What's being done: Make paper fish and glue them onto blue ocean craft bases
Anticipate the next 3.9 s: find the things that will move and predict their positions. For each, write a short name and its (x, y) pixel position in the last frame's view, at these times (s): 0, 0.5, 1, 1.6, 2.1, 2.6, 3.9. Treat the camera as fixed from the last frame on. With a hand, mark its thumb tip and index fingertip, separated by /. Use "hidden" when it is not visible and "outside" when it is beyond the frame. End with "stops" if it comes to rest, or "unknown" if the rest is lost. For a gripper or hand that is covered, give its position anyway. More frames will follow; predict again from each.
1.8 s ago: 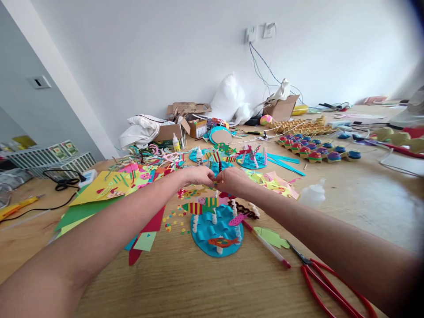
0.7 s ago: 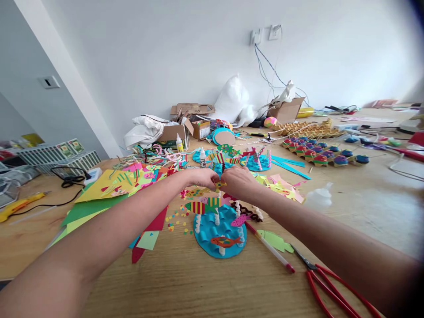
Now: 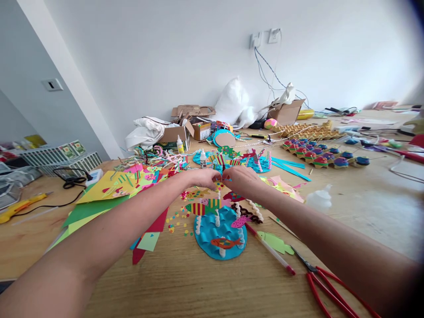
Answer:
yellow spotted paper fish: (221, 182) (220, 183) (220, 184) (221, 184) (220, 183) (212, 187) (212, 187)
left hand: (215, 190)/(221, 185) (216, 192)/(224, 185) (216, 192)/(225, 185) (219, 192)/(226, 184) (218, 189)/(225, 183) (217, 180)/(224, 175) (118, 273)/(125, 253)
right hand: (224, 180)/(224, 182) (229, 178)/(228, 179) (227, 178)/(228, 179) (231, 179)/(228, 180) (231, 180)/(228, 181) (234, 179)/(230, 177) outside/(331, 296)

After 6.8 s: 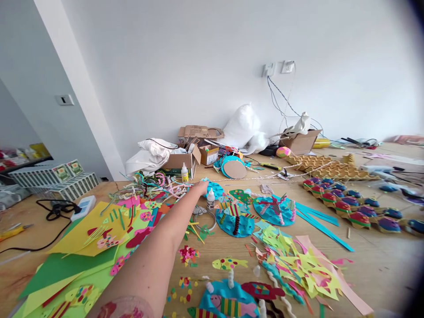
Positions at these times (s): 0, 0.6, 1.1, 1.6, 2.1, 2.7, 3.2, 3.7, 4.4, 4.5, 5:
blue ocean base decorated with paper fish: (229, 303) (229, 303) (229, 303) (229, 303) (229, 303) (229, 303) (229, 303) outside outside outside outside
plain blue round base with paper waves: (213, 190) (190, 162) hidden hidden hidden hidden hidden hidden hidden hidden hidden
yellow spotted paper fish: (229, 263) (229, 263) (229, 263) (229, 263) (229, 263) (229, 263) (229, 263) (222, 259) (219, 261) (219, 262) (229, 257)
left hand: (210, 190)/(208, 187) (179, 165)/(184, 158) outside outside outside outside outside outside outside outside outside

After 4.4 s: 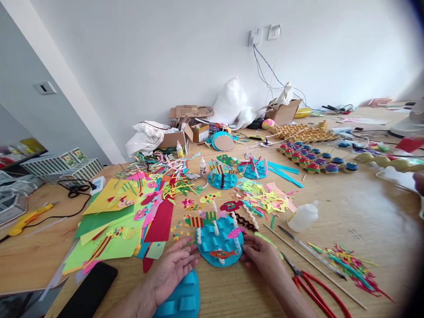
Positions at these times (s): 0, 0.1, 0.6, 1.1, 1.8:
blue ocean base decorated with paper fish: (220, 241) (220, 241) (221, 230) (216, 212) (200, 185)
yellow spotted paper fish: (209, 198) (209, 198) (214, 192) (206, 175) (189, 154)
left hand: (191, 254)/(192, 238) (190, 254)/(192, 238) (191, 240)/(193, 229) (200, 227)/(201, 222) (185, 198)/(185, 193)
right hand: (241, 245)/(241, 241) (241, 245)/(241, 241) (244, 234)/(244, 232) (238, 215)/(239, 210) (225, 196)/(228, 192)

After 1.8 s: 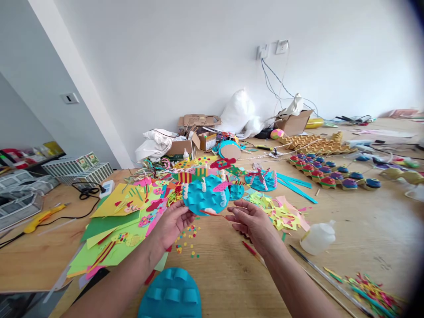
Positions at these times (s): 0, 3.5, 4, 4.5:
blue ocean base decorated with paper fish: (206, 194) (212, 167) (212, 168) (209, 170)
yellow spotted paper fish: (196, 163) (208, 154) (208, 155) hidden
left hand: (190, 208)/(190, 202) (205, 167)/(206, 169) (203, 166)/(203, 168) unknown

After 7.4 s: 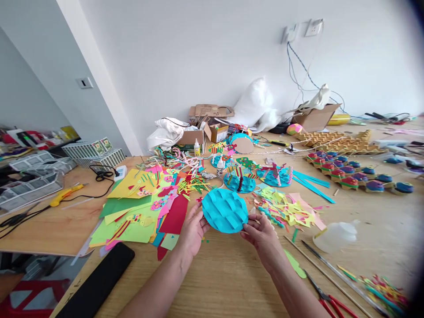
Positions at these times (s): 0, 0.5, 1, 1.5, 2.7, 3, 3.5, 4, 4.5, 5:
plain blue round base with paper waves: (225, 210) (227, 241) (233, 266) (238, 273) (234, 271) (226, 274) (225, 275) (225, 275) (229, 273) (229, 269)
left hand: (205, 210)/(201, 201) (208, 234)/(205, 215) (221, 273)/(215, 236) (221, 290)/(220, 244) (242, 274)/(237, 256) (238, 265)/(235, 260) (240, 281)/(235, 263) (238, 275)/(236, 271) (232, 252)/(232, 253) (225, 240)/(230, 237)
right hand: (242, 221)/(249, 219) (253, 253)/(257, 246) (252, 292)/(257, 284) (261, 282)/(261, 279) (248, 264)/(241, 253) (254, 263)/(251, 264) (253, 278)/(255, 281) (250, 278)/(254, 286) (252, 267)/(259, 276) (253, 262)/(258, 267)

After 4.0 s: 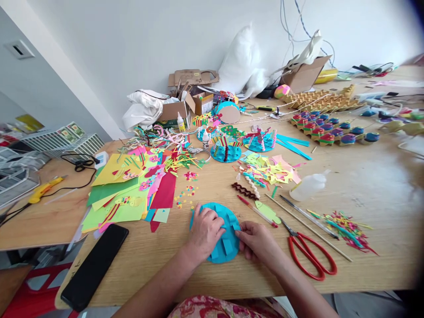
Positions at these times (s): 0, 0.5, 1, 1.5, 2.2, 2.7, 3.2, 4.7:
plain blue round base with paper waves: (217, 232) (221, 231) (221, 227) (222, 223) stops
left hand: (225, 231)/(223, 228) (218, 214)/(218, 215) (212, 206)/(218, 202) (202, 205)/(211, 201) (203, 211)/(209, 209) (206, 219)/(210, 214) (217, 226)/(218, 225) (224, 224)/(223, 224)
right hand: (234, 231)/(238, 237) (236, 223)/(242, 229) (237, 219)/(242, 222) (239, 213)/(239, 206) (245, 234)/(246, 236) (249, 232)/(249, 233) (245, 240)/(243, 236) (241, 222)/(238, 217)

